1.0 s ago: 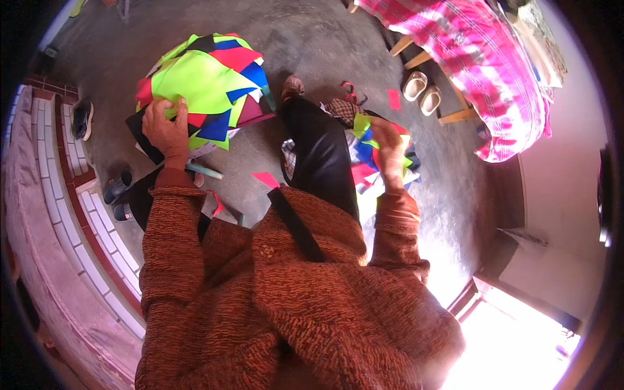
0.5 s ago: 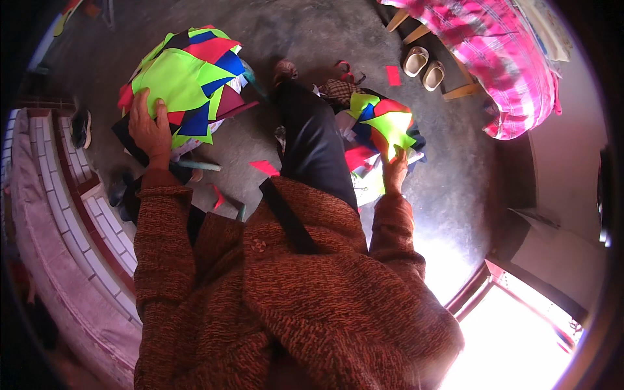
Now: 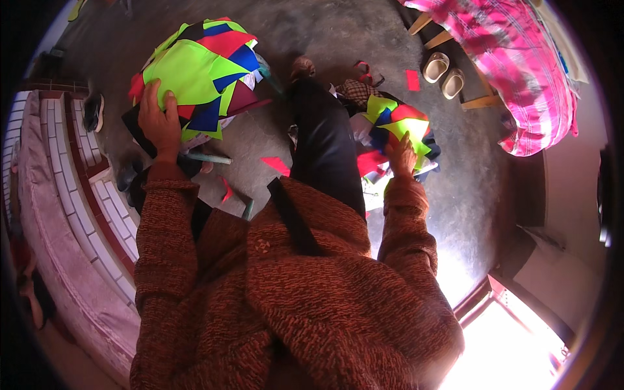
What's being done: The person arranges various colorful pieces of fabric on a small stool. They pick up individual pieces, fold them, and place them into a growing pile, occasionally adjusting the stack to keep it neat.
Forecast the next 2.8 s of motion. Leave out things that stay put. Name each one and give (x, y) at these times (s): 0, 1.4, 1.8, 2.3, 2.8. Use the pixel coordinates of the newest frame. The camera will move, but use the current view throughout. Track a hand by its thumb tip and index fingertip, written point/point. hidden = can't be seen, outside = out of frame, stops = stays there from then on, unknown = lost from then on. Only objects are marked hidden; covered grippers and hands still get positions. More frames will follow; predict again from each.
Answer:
bunch of white, blue and red fabric pieces: (398, 119) (414, 133) (394, 158) (396, 153) (404, 152)
right hand: (390, 145)/(408, 131) (431, 146)/(425, 137) (418, 161)/(409, 150) (402, 163)/(402, 157) (403, 164)/(410, 151)

